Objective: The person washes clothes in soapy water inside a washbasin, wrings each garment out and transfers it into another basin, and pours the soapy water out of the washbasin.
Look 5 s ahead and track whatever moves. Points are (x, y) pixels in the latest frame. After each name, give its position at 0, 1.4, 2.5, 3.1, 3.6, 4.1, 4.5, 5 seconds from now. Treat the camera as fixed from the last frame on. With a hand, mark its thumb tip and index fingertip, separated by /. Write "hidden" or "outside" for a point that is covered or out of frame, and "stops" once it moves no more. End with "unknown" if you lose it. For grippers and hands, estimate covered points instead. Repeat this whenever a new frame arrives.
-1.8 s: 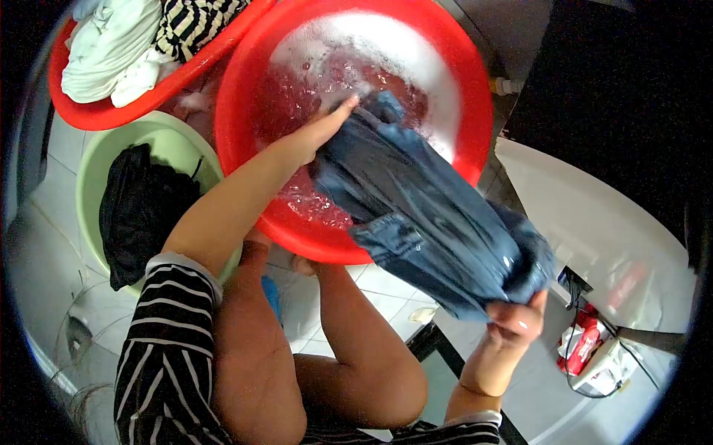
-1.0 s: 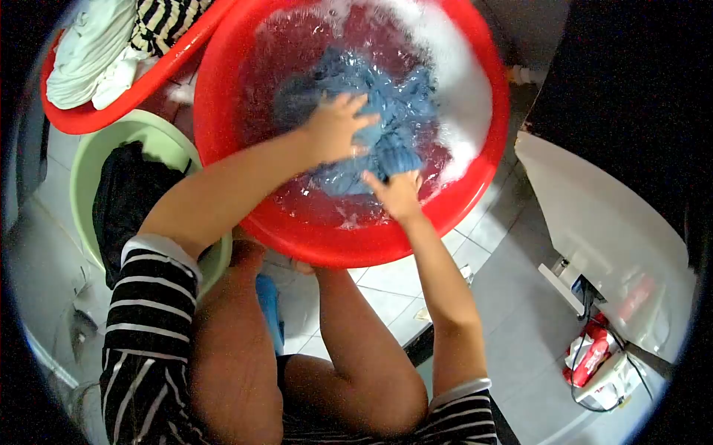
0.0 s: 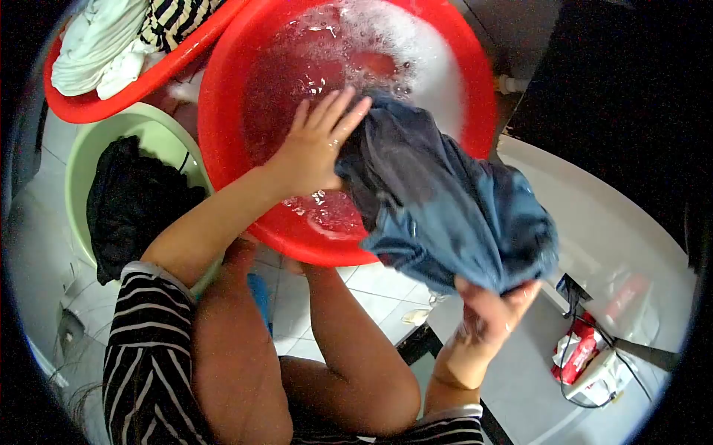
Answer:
blue denim garment: (446, 200) (400, 187) (399, 208) (410, 223) (368, 286) (409, 238) (371, 193) (349, 276)
left hand: (345, 180)/(367, 101) (344, 155)/(354, 123) (370, 218)/(391, 159) (356, 140)/(365, 157) (394, 209)/(383, 217) (355, 162)/(384, 171) (306, 130)/(349, 129) (365, 180)/(372, 191)
right hand: (457, 279)/(514, 215) (455, 194)/(434, 169) (371, 202)/(378, 172) (480, 275)/(483, 206) (415, 314)/(400, 297) (420, 206)/(445, 194) (442, 210)/(424, 187) (389, 359)/(394, 335)

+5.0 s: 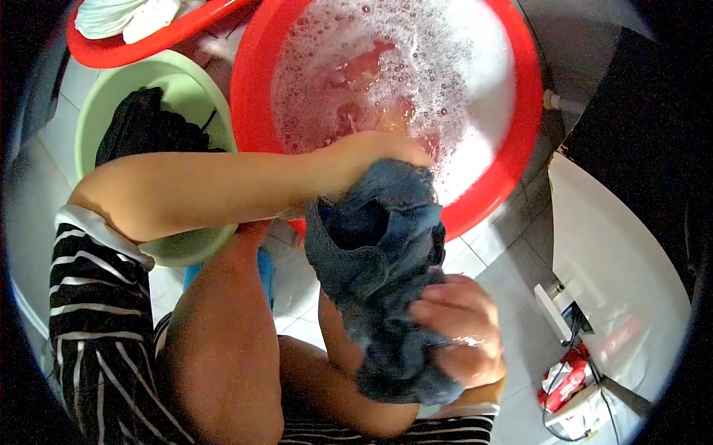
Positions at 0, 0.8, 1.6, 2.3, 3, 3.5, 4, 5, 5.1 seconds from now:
blue denim garment: (381, 273) (350, 242) (128, 255) (136, 345) stops
red plastic washbasin with gold heart design: (385, 102) (385, 102) (385, 102) (385, 102) (416, 117) (419, 144) (398, 255) (389, 275) (389, 271)
left hand: (420, 171)/(422, 184) (384, 142)/(386, 169) (101, 259)/(120, 246) (103, 333)/(124, 296) (431, 210)/(422, 177) (284, 207)/(293, 200) (288, 307)/(290, 300) (281, 327)/(313, 330) (274, 316)/(311, 321)
right hand: (420, 375)/(432, 351) (368, 324)/(371, 282) (112, 234)/(139, 184) (404, 348)/(392, 315) (359, 226)/(348, 221) (350, 273)/(355, 260) (383, 357)/(380, 350) (410, 390)/(393, 363) (416, 390)/(397, 361)

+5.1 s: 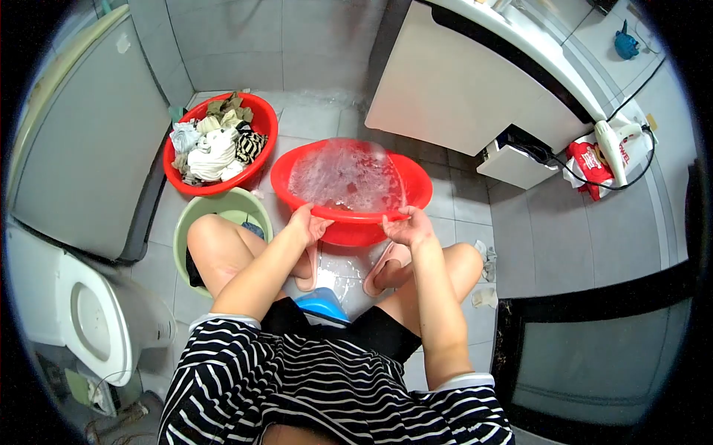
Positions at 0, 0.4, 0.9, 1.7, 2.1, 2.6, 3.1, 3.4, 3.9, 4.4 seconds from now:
red plastic washbasin with gold heart design: (351, 191) (354, 184) (352, 205) (356, 189) (355, 194) (358, 195) (360, 193) (359, 201) (359, 202) (355, 205)
left hand: (310, 201)/(329, 210) (301, 179)/(319, 187) (303, 233)/(316, 239) (309, 194)/(319, 203) (307, 228)/(324, 231) (316, 213)/(330, 220) (322, 207)/(336, 216) (320, 226)/(328, 233) (315, 223)/(327, 227) (311, 231)/(325, 234)
right hand: (400, 207)/(384, 212) (410, 184)/(396, 191) (379, 250)/(379, 252) (405, 213)/(398, 213) (403, 220)/(397, 220) (396, 230)/(391, 231) (392, 225)/(381, 227) (395, 241)/(387, 241) (417, 217)/(408, 216) (414, 210)/(403, 209)

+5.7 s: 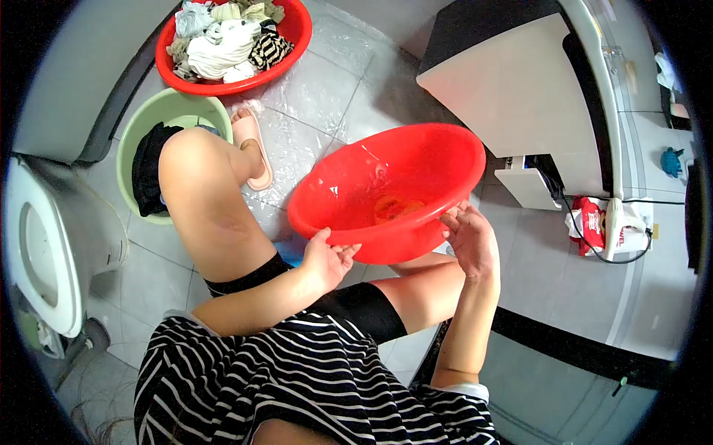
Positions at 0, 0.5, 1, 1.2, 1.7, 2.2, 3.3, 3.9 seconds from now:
red plastic washbasin with gold heart design: (387, 194) (385, 169) (383, 158) (383, 157) (356, 138) (365, 170) (354, 118) (354, 118)
left hand: (326, 229)/(345, 234) (329, 252)/(348, 258) (326, 247)/(347, 257) (328, 246)/(349, 257) (314, 202)/(326, 206) (315, 224)/(320, 224) (361, 147)/(348, 132) (390, 67)/(380, 69)
right hand: (462, 212)/(454, 201) (399, 198)/(400, 182) (368, 181)/(377, 176) (371, 180)/(379, 179) (414, 179)/(411, 173) (405, 218)/(406, 210) (420, 160)/(413, 159) (431, 89)/(405, 86)

